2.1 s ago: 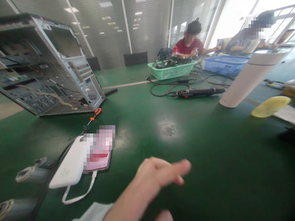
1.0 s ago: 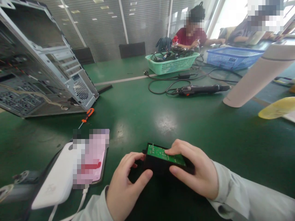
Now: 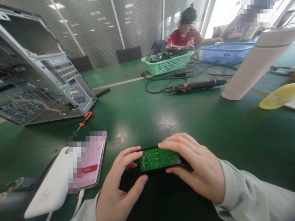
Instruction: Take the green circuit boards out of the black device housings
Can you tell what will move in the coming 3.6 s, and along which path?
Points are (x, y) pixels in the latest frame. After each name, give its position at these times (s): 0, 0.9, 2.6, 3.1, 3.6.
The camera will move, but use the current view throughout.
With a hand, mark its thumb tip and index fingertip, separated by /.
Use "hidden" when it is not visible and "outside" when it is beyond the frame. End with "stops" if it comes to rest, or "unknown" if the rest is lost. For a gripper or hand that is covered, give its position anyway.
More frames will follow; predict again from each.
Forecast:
black device housing: (161, 162) (176, 167) hidden outside hidden
green circuit board with display: (160, 159) (152, 173) (131, 153) (130, 153) (139, 156)
left hand: (140, 173)/(142, 156) (135, 163)/(145, 162) (120, 154)/(131, 155) (119, 152)/(135, 156) (139, 166)/(134, 153)
right hand: (166, 163)/(158, 149) (162, 174)/(156, 150) unknown

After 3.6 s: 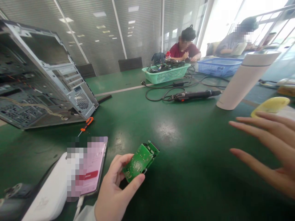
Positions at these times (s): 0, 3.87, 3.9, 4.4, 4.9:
black device housing: hidden (245, 139) (232, 141) (158, 166) (160, 166)
green circuit board with display: hidden (245, 135) (232, 138) (157, 165) (159, 165)
left hand: (141, 172)/(136, 159) (133, 172)/(139, 162) (133, 173)/(138, 160) (142, 175)/(139, 156) (129, 167)/(145, 175)

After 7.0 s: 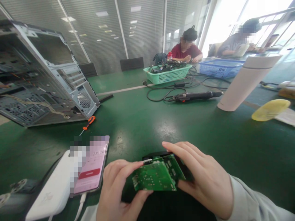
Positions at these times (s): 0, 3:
green circuit board with display: (157, 175) (146, 173)
left hand: (142, 182)/(140, 166) (143, 173)/(142, 161)
right hand: (168, 174)/(161, 146) (238, 148)/(235, 127)

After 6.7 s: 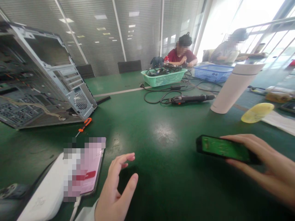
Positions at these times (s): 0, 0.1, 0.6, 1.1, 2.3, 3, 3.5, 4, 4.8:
black device housing: (227, 150) (200, 160) (144, 173) (161, 169) (156, 170) (158, 164) (168, 155) (182, 150) (201, 143)
green circuit board with display: (226, 148) (199, 160) (146, 170) (160, 167) (154, 169) (152, 182) (133, 163) (132, 167) (130, 160)
left hand: (131, 174)/(131, 158) (134, 175)/(134, 157) (143, 178)/(137, 161) (123, 175)/(139, 190) (138, 176)/(140, 169) (146, 188)/(143, 166) (124, 167)/(134, 161) (125, 168)/(144, 165) (125, 165)/(138, 158)
right hand: (219, 159)/(213, 142) (204, 164)/(195, 147) (159, 173)/(148, 159) (158, 151)/(159, 171) (159, 179)/(153, 157) (157, 191)/(150, 168) (168, 162)/(161, 142) unknown

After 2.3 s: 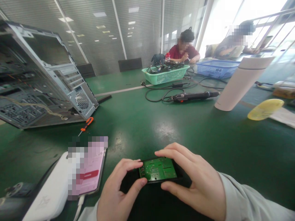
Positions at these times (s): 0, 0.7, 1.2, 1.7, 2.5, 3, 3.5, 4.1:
black device housing: (160, 171) (163, 166) (172, 155) (187, 149) (206, 142) (284, 142) stops
green circuit board with display: (158, 169) (156, 183) (136, 163) (135, 167) (133, 160) (135, 160) (140, 167) (143, 179)
left hand: (141, 175)/(143, 168) (149, 188)/(146, 165) (126, 167)/(136, 160) (128, 167)/(147, 164) (128, 165)/(140, 157) (125, 164)/(141, 160) (142, 176)/(135, 162) (147, 182)/(144, 168)
right hand: (163, 179)/(156, 157) (161, 192)/(153, 168) (171, 161)/(164, 141) unknown

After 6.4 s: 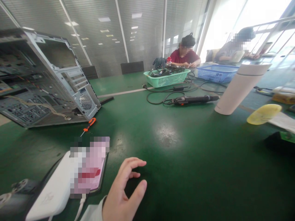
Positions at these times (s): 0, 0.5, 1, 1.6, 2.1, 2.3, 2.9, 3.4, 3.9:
black device housing: hidden hidden (227, 141) (153, 167) (160, 164) (160, 159) (157, 166) (161, 170) (162, 160)
green circuit board with display: hidden hidden (226, 138) (152, 169) (158, 163) (158, 158) (156, 166) (158, 169) (156, 176)
left hand: (140, 179)/(144, 165) (139, 177)/(145, 165) (138, 176)/(143, 164) (142, 175)/(136, 153) (125, 165)/(137, 158) (125, 163)/(134, 156) (138, 175)/(140, 163) (138, 177)/(141, 168) (144, 181)/(145, 165)

